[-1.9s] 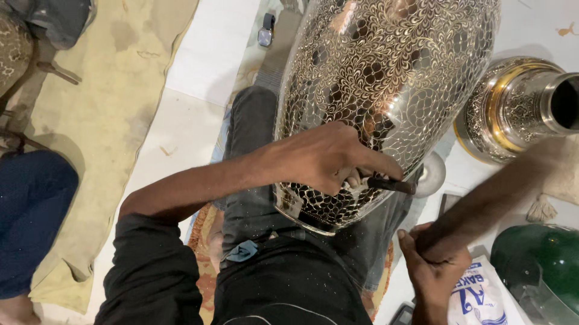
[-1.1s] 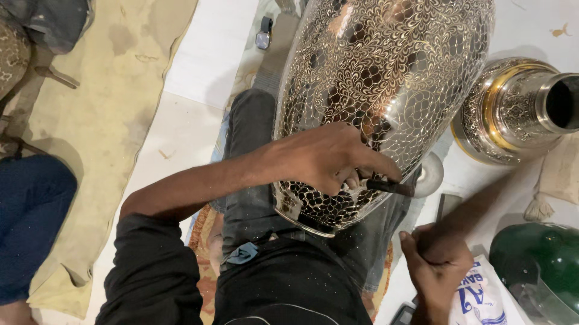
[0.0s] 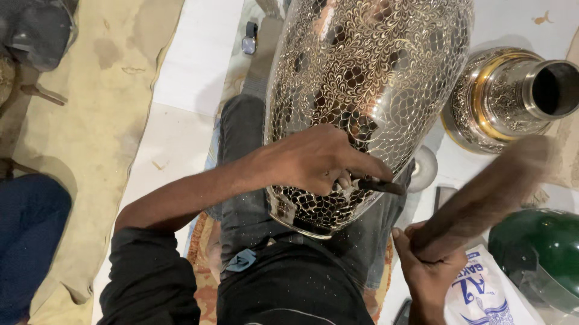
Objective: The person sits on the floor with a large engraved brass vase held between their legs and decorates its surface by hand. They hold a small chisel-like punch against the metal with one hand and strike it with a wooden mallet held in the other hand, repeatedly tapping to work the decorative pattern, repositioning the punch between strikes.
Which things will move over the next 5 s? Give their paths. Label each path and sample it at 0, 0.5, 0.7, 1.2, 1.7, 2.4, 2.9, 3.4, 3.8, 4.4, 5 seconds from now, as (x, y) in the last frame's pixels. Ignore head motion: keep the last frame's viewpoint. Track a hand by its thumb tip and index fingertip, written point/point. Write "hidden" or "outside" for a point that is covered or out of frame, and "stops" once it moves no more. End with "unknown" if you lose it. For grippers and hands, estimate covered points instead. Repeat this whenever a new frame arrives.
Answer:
wooden mallet stick: (484, 199) (440, 197) (515, 212) (487, 210) (434, 218) (446, 229) (459, 232) (500, 259) (420, 212) (456, 234) (489, 265)
small dark metal punch: (378, 186) (379, 186) (379, 184) (385, 151) (386, 194) (395, 196) (394, 194) (393, 194) (389, 196) (388, 194) (383, 196)
left hand: (331, 173)/(382, 177) (333, 175)/(386, 175) (337, 171)/(390, 171) (335, 161)/(391, 138) (345, 177)/(399, 189) (357, 179)/(409, 191) (359, 183)/(408, 189) (350, 177)/(404, 192) (352, 174)/(399, 189) (355, 175)/(405, 189) (347, 181)/(402, 193)
right hand: (404, 232)/(415, 233) (399, 236)/(414, 232) (413, 236)/(427, 233) (391, 241)/(408, 231) (379, 242)/(388, 240) (402, 246)/(411, 247) (399, 243)/(407, 254) (403, 244)/(419, 247) (390, 244)/(402, 233) (406, 234)/(415, 259) (401, 247)/(418, 252)

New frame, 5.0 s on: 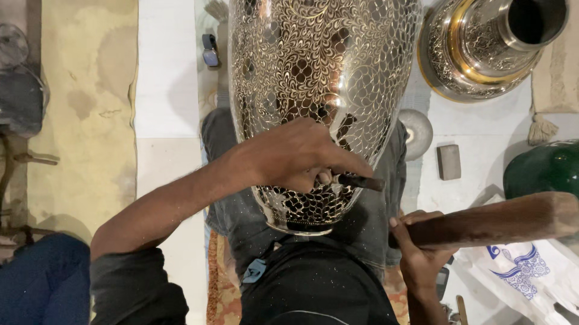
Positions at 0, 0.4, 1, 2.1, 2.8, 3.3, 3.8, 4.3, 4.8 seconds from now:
wooden mallet stick: (489, 223) (405, 192) (463, 221) (382, 180) (440, 196) (492, 192) (403, 187) (491, 204) (451, 195)
small dark metal punch: (358, 181) (356, 183) (352, 184) (343, 174) (347, 172) stops
left hand: (321, 174)/(375, 175) (323, 166)/(366, 175) (312, 167)/(367, 176) (308, 171)/(350, 158) (306, 168)/(348, 156) (302, 178)/(348, 157) (304, 174)/(346, 160) (301, 175)/(350, 160) (305, 170)/(352, 160)
right hand: (398, 223)/(415, 225) (396, 220)/(406, 225) (396, 220)/(412, 221) (374, 220)/(387, 212) (404, 209)/(425, 236) (411, 207)/(428, 207) (408, 214)/(408, 209) (417, 206)/(436, 206) (404, 206)/(410, 227)

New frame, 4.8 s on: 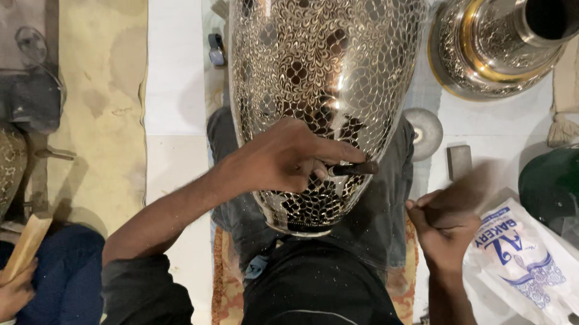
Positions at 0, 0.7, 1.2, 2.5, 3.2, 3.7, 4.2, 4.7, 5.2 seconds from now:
wooden mallet stick: (461, 194) (494, 187) (416, 183) (426, 182) (479, 216) (407, 212) (463, 167) (371, 133) (411, 82)
small dark metal punch: (353, 169) (353, 170) (354, 166) (364, 170) (364, 171) (353, 117) (313, 142) (333, 152) (314, 140)
left hand: (309, 165)/(356, 155) (323, 164)/(363, 153) (312, 164)/(362, 154) (330, 158)/(372, 161) (328, 155)/(383, 167) (331, 140)/(352, 101) (309, 154)/(314, 126) (301, 154)/(328, 133) (310, 154)/(311, 119)
right hand: (411, 205)/(417, 226) (412, 207)/(421, 208) (415, 217)/(416, 206) (412, 208)/(419, 207) (400, 213)/(416, 214) (368, 223)/(386, 232) (381, 210)/(397, 203) (385, 200)/(395, 179) (409, 184)/(429, 175)

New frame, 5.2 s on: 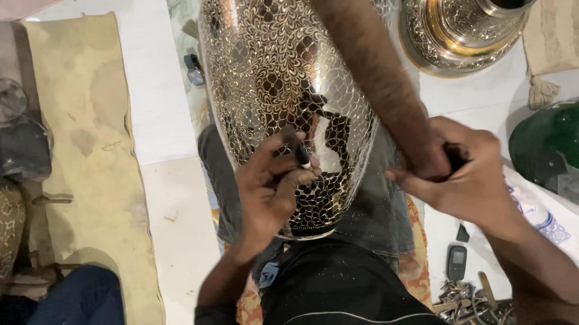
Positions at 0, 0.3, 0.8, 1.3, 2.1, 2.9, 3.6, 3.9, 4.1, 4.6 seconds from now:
wooden mallet stick: (380, 77) (317, 109) (297, 120) (302, 150) (280, 117) (270, 96) (289, 144) (268, 106) (282, 134) (284, 138)
small dark metal punch: (297, 148) (291, 160) (313, 161) (312, 161) (311, 161) (306, 160) (305, 171) (303, 162) (302, 167) (299, 169)
left hand: (296, 161)/(290, 128) (298, 171)/(286, 145) (303, 166)/(310, 157) (303, 172)/(316, 158) (293, 175)/(302, 150) (294, 185)/(296, 153) (288, 177)/(297, 152) (292, 180)/(298, 156) (290, 176)/(297, 158) (284, 179)/(291, 151)
right hand: (396, 174)/(413, 163) (379, 177)/(381, 144) (390, 174)/(376, 132) (418, 172)/(405, 141) (411, 168)/(407, 138) (401, 163)/(409, 135) (405, 171)/(402, 140) (398, 169)/(396, 143) (400, 167)/(401, 138) (405, 165)/(398, 143)

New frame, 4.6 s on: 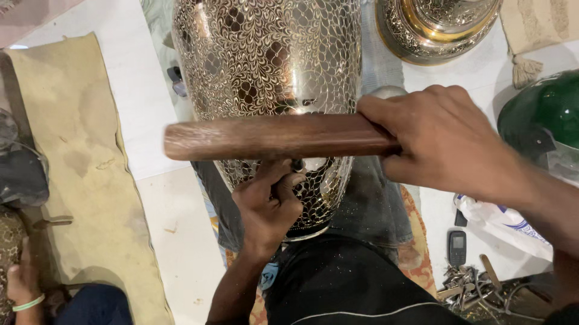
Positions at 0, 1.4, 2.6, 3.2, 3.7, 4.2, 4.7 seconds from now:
wooden mallet stick: (280, 137) (282, 65) (261, 121) (308, 53) (267, 117) (265, 98) (285, 43)
small dark metal punch: (298, 165) (295, 156) (294, 156) (295, 151) (297, 152) (298, 146) (299, 145)
left hand: (284, 177)/(288, 149) (280, 170)/(287, 145) (277, 171)/(286, 147) (281, 167)/(288, 141) (277, 168)/(287, 137) (277, 166)/(287, 140) (270, 170)/(286, 131)
right hand: (398, 153)/(390, 132) (367, 151)/(367, 125) (377, 150)/(377, 126) (344, 136)/(347, 109) (372, 142)/(365, 114) (376, 143)/(373, 117) (380, 140)/(376, 115)

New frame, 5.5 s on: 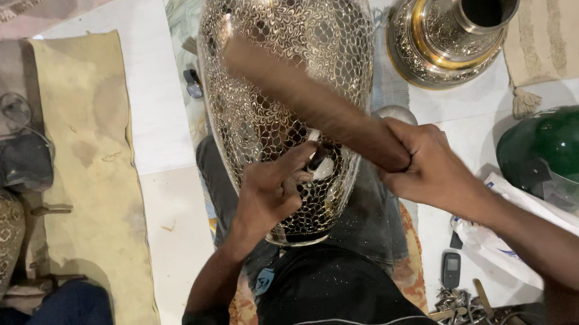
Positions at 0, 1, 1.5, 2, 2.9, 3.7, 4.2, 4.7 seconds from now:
wooden mallet stick: (317, 104) (356, 93) (386, 91) (410, 149) (189, 130) (179, 131) (171, 129) (170, 127)
small dark metal punch: (318, 158) (323, 157) (275, 140) (252, 151) hidden (255, 168) stops
left hand: (288, 186)/(309, 146) (308, 192)/(320, 146) (270, 150)/(277, 143) (265, 164)/(254, 144) (260, 169)/(249, 152) (260, 177)/(257, 158) (259, 182)/(247, 156) (258, 182)/(252, 160)
right hand: (382, 167)/(386, 148) (396, 170)/(401, 154) (379, 170)/(395, 159) (375, 206)/(387, 198) (330, 172)/(287, 100) (336, 159)/(307, 120) (319, 159)/(294, 120) (323, 160)/(291, 120)

